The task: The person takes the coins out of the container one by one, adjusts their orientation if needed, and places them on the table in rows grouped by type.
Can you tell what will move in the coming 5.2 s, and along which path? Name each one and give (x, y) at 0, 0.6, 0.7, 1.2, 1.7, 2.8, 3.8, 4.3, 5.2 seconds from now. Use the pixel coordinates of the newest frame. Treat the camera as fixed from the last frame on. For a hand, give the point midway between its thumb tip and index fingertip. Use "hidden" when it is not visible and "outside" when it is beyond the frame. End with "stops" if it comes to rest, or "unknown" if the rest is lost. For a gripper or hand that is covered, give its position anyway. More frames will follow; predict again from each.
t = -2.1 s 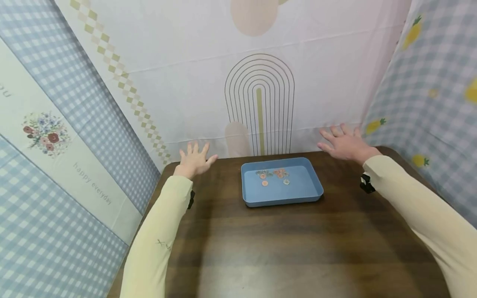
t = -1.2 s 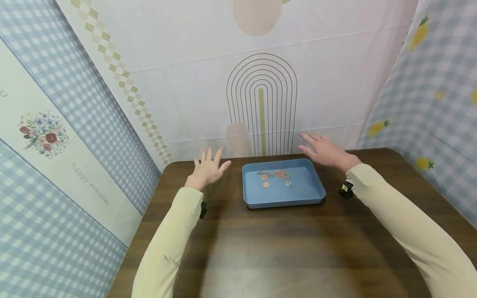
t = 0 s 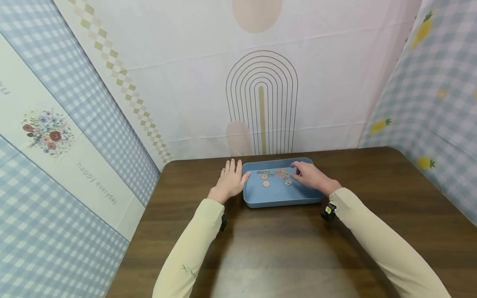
silver coin: (288, 182) (288, 182) (288, 182) (289, 182) (290, 182) (281, 187) (269, 213) (269, 219) (271, 216)
right hand: (292, 172) (290, 181) (290, 182) (289, 183) (290, 181) (283, 185) (272, 209) (273, 215) (272, 202)

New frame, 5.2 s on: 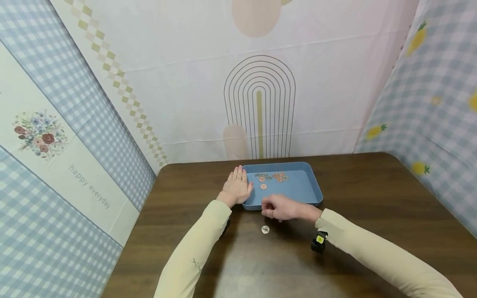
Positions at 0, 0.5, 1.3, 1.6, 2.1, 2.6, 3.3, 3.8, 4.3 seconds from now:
copper coin: (263, 187) (263, 187) (263, 187) (263, 187) (265, 180) (265, 181) (267, 180) (268, 186) (270, 197)
right hand: (265, 214) (271, 196) (270, 186) (265, 184) (265, 180) (266, 181) (269, 180) (268, 185) (272, 195)

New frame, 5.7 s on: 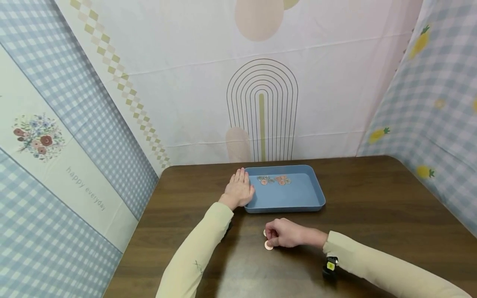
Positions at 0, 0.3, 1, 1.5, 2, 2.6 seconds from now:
right hand: (270, 243) (270, 243) (268, 218) (277, 187) (284, 176) (288, 176)

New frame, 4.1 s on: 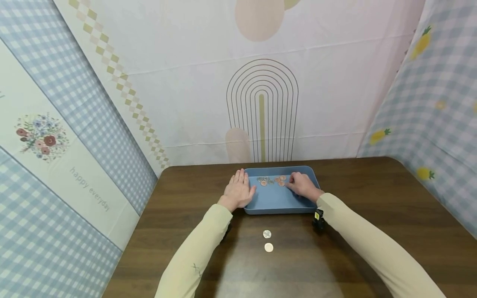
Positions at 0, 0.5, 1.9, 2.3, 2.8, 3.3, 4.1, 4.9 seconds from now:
silver coin: (289, 183) (290, 183) (282, 206) (281, 215) (282, 223) (280, 229) stops
right hand: (290, 185) (291, 184) (282, 204) (283, 214) (283, 222) (282, 226) (285, 220) (281, 197)

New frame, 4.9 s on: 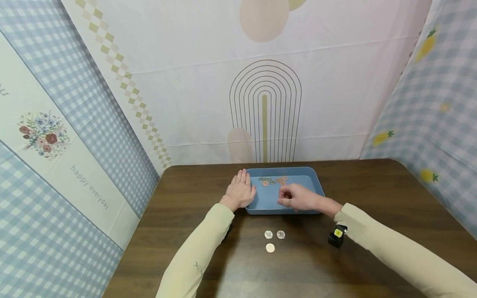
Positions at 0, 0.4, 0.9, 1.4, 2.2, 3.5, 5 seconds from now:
copper coin: (284, 178) (284, 178) (284, 178) (283, 182) (289, 188) (284, 197) (280, 246)
right hand: (282, 203) (281, 188) (285, 178) (285, 183) (291, 187) (285, 199) (283, 247)

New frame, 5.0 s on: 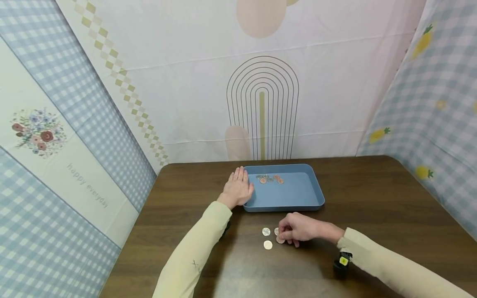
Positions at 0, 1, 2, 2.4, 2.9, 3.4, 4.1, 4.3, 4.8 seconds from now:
right hand: (284, 240) (284, 239) (278, 195) (281, 187) (282, 183) (281, 185) stops

